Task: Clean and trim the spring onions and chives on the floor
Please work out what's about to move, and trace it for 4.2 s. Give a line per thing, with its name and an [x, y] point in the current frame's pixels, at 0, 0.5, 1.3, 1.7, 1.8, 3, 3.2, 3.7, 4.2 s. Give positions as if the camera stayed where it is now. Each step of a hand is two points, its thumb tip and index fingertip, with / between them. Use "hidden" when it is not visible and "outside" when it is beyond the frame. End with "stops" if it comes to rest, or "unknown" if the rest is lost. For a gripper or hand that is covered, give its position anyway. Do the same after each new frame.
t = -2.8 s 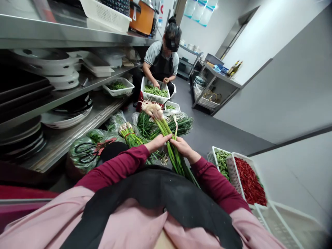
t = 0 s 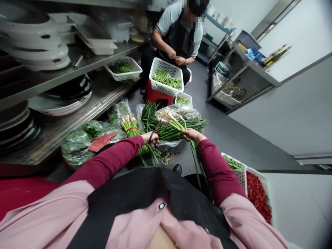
bunch of thick spring onions: [188, 134] [186, 133] [184, 134] [184, 133] [184, 133] [185, 134] [185, 135] [189, 134] [199, 136]
black-handled scissors: [155, 134] [155, 130] [154, 130] [154, 129] [154, 128] [153, 130] [152, 128] [149, 125] hidden
right hand: [179, 130]/[182, 133] [179, 130]/[182, 133] [177, 132]/[180, 134] [177, 131]/[179, 133] [176, 133]/[179, 134] [178, 135]/[181, 136] [178, 136]/[181, 136] stops

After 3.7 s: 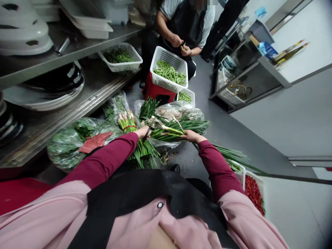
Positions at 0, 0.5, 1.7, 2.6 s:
bunch of thick spring onions: [191, 137] [202, 140] [194, 133] [187, 129]
right hand: [180, 138]/[181, 138] [181, 139]/[183, 137] [171, 135]/[172, 134] [180, 130]/[182, 128]

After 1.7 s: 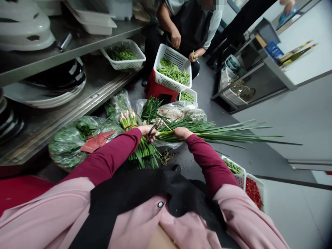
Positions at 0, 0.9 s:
bunch of thick spring onions: [197, 134] [190, 130]
right hand: [174, 136]/[175, 134] [183, 131]/[185, 128]

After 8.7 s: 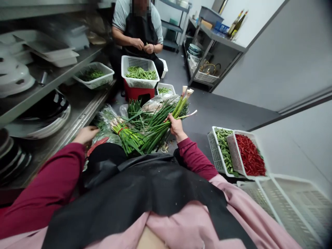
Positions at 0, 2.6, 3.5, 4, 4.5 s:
bunch of thick spring onions: [167, 123] [130, 115] [129, 114] [129, 114] [127, 112]
single thin spring onion: [186, 116] hidden [140, 110] stops
left hand: [109, 126]/[108, 126] [137, 114]/[135, 115] [138, 115]/[134, 114] [137, 116]/[134, 114] [135, 114]/[132, 113]

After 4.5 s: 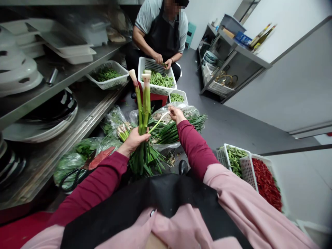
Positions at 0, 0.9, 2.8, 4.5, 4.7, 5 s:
bunch of thick spring onions: [143, 131] [139, 131] [149, 140] [142, 140] [142, 138] [145, 139]
single thin spring onion: [157, 123] [154, 122] [167, 112] hidden [166, 111] [169, 109]
left hand: [152, 135]/[148, 132] [150, 134]/[145, 132] [156, 140]/[154, 138] [152, 136]/[148, 134] [150, 135]/[145, 134] [152, 137]/[148, 134]
right hand: [169, 106]/[167, 105] [163, 114]/[163, 113] [161, 104]/[161, 109] unknown

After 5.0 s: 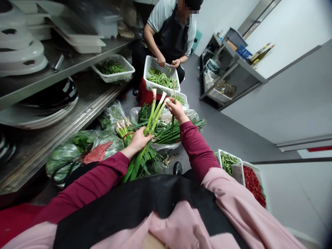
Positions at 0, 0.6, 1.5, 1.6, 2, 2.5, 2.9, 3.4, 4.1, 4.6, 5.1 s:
bunch of thick spring onions: [146, 137] [148, 137] [146, 137] [145, 136] [143, 134] [143, 136] [144, 136] [142, 136] [144, 138] [144, 138] [139, 135]
single thin spring onion: [173, 111] [177, 106] [178, 108] [176, 110] [155, 126] [153, 126] [158, 129] [186, 102] [166, 123] [174, 107] [171, 110]
left hand: [154, 135]/[150, 132] [156, 135]/[155, 135] [153, 135]/[153, 135] [151, 134]/[152, 132] [153, 134]/[150, 128] [152, 135]/[150, 129] [152, 132]/[151, 130] [151, 131]/[151, 131] [155, 134]/[151, 132] [154, 135]/[153, 135] [149, 128]/[145, 128]
right hand: [166, 102]/[166, 101] [171, 100]/[172, 100] [171, 101]/[175, 105] [169, 103]/[173, 108] [149, 130]/[151, 130] [150, 131]/[151, 130] [152, 129]/[152, 127] [182, 100]/[182, 101] [157, 121]/[158, 121] [174, 106]/[172, 107] [169, 113]/[171, 114]

